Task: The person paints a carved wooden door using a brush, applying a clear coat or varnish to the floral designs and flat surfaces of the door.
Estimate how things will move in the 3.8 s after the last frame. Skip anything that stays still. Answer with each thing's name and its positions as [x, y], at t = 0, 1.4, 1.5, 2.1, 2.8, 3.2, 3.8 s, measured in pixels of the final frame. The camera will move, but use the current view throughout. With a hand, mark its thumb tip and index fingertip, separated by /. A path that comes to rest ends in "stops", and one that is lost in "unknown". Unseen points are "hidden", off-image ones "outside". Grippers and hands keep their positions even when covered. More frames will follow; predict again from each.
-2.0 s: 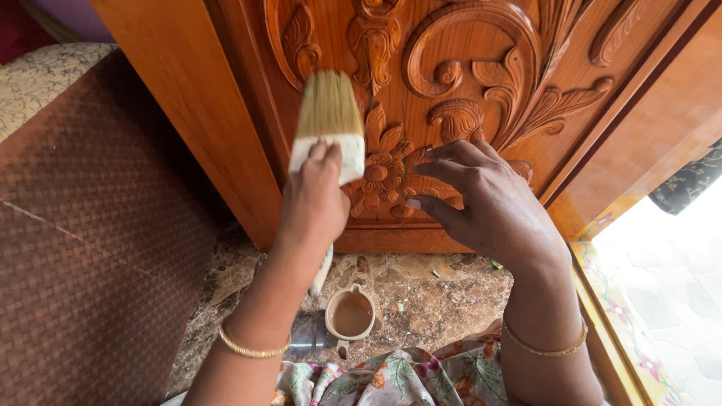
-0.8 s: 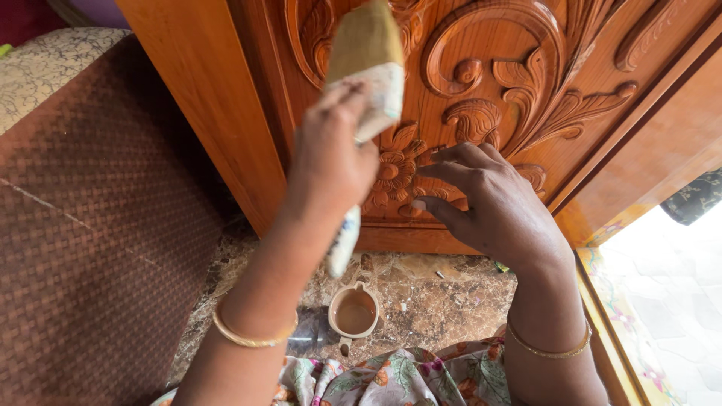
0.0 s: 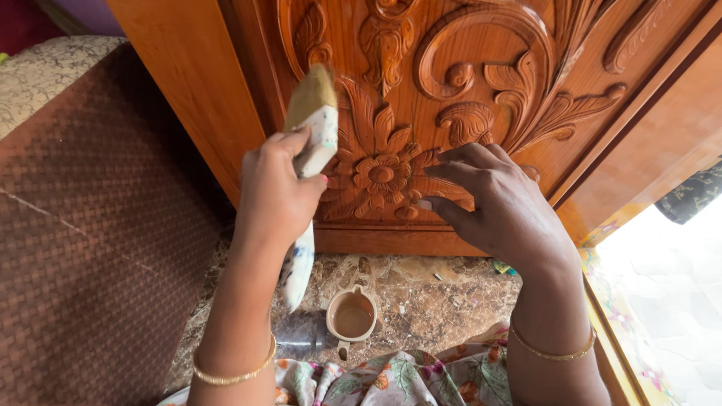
wide paintbrush with white handle: [315, 147] [338, 160] [350, 173] [337, 167] [286, 64] [304, 143] [264, 173]
left hand: [325, 171]/[310, 127] [347, 180]/[335, 148] [356, 197]/[341, 162] [348, 199]/[334, 157] [311, 104]/[301, 71] [317, 170]/[310, 146] [276, 174]/[270, 170]

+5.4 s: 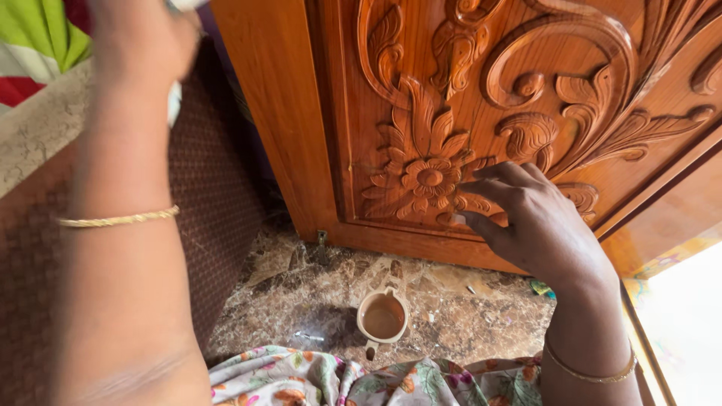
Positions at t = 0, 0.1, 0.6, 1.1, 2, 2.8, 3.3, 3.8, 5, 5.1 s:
wide paintbrush with white handle: hidden [220, 39] [284, 214] [197, 32] [286, 170] [307, 218] [316, 177] [220, 25] [208, 60] [209, 47]
right hand: [463, 221]/[465, 188] [464, 220]/[466, 187] [458, 225]/[462, 191] [456, 223]/[460, 187] [463, 226]/[464, 193] [464, 226]/[466, 191] [463, 227]/[463, 192] [457, 225]/[462, 190] [452, 228]/[454, 199] [452, 229]/[455, 203]

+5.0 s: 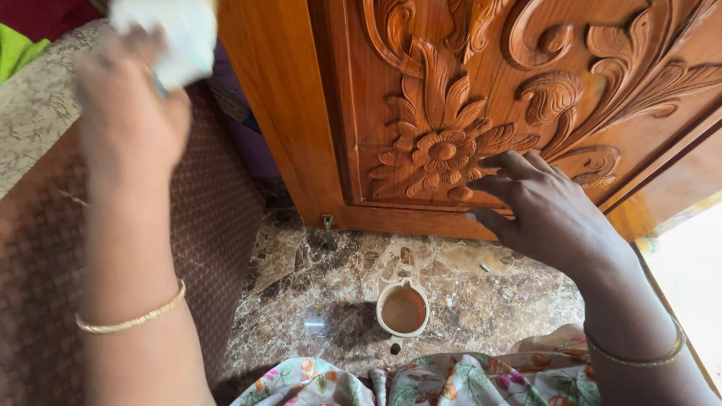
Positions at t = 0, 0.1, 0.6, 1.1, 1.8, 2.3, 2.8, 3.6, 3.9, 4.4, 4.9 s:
wide paintbrush with white handle: [169, 39] [169, 22] [312, 220] [269, 107] [312, 190] [325, 244] [331, 226] [374, 229] [419, 183] [417, 171] [452, 70]
left hand: [169, 91]/[156, 39] [168, 54]/[151, 0] [316, 248]/[309, 226] [289, 141]/[272, 104] [316, 217]/[313, 187] [328, 265]/[324, 248] [341, 234]/[328, 221] [375, 246]/[358, 214] [360, 242]/[370, 229] [378, 216]/[358, 171] [394, 131]/[439, 100]
right hand: [474, 215]/[473, 182] [474, 217]/[474, 186] [485, 222]/[486, 190] [509, 226]/[514, 193] [513, 226]/[516, 192] [511, 223]/[508, 188] [455, 261]/[453, 231] [403, 339]/[390, 330] [423, 307]/[410, 288] [429, 331]/[415, 303] [455, 250]/[442, 229]

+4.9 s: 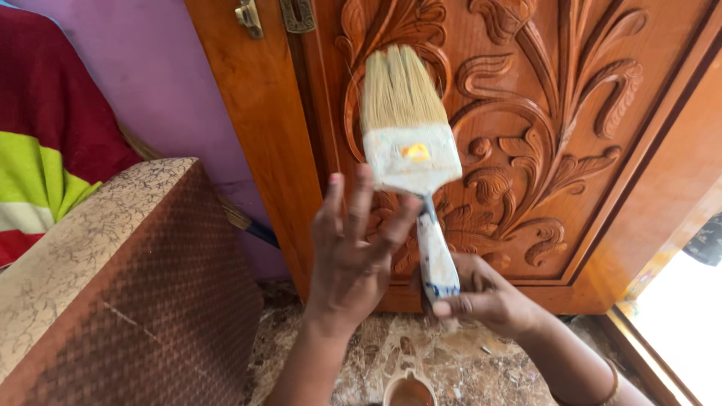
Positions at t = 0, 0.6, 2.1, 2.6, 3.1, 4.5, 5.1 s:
wide paintbrush with white handle: [414, 169] [343, 191] [336, 49] [343, 72] [373, 270] [488, 89] [388, 115]
left hand: [377, 218]/[403, 196] [369, 215]/[360, 188] [308, 209]/[285, 183] [303, 209]/[282, 188] [294, 207]/[276, 186] [317, 213]/[303, 195] [321, 220]/[305, 199]
right hand: [442, 309]/[429, 293] [393, 234]/[408, 195] [356, 44]/[337, 22] [367, 68]/[364, 65] [380, 276]/[373, 254] [474, 102]/[485, 87] [379, 123]/[382, 97]

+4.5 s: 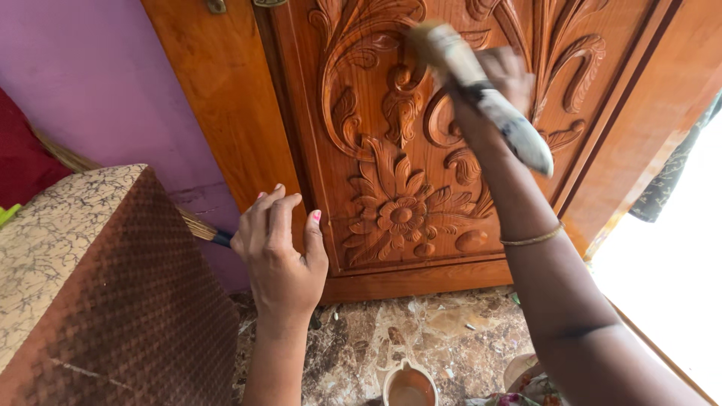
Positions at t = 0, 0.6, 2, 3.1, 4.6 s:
wide paintbrush with white handle: [463, 73] [371, 105] outside [354, 218] [411, 176]
right hand: [450, 87]/[460, 72] [361, 114]/[364, 86] outside [366, 215]/[353, 194] [409, 186]/[407, 155]

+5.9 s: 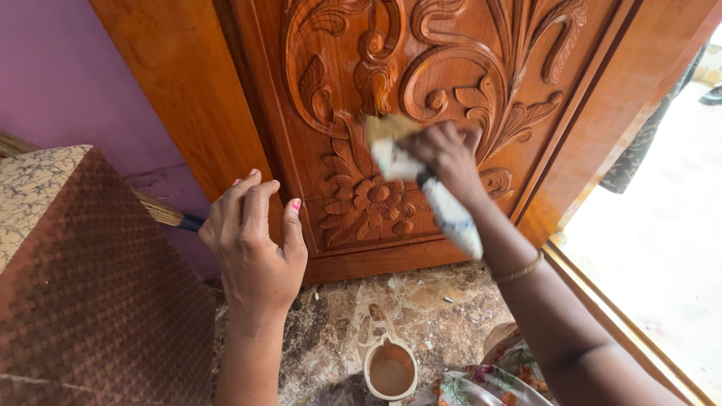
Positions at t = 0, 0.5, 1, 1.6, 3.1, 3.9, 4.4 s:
wide paintbrush with white handle: [404, 164] [395, 169] [424, 236] [361, 203] [397, 188] [393, 209] [398, 232]
left hand: [295, 202]/[277, 184] [304, 200]/[285, 188] [465, 275]/[439, 253] [397, 241]/[366, 223] [426, 219]/[407, 198] [422, 243]/[392, 218] [414, 264]/[386, 231]
right hand: [402, 168]/[394, 140] [402, 171]/[386, 147] [417, 246]/[419, 209] [509, 193]/[530, 143] [543, 166]/[555, 142] [537, 169]/[549, 146] [510, 180]/[517, 156]

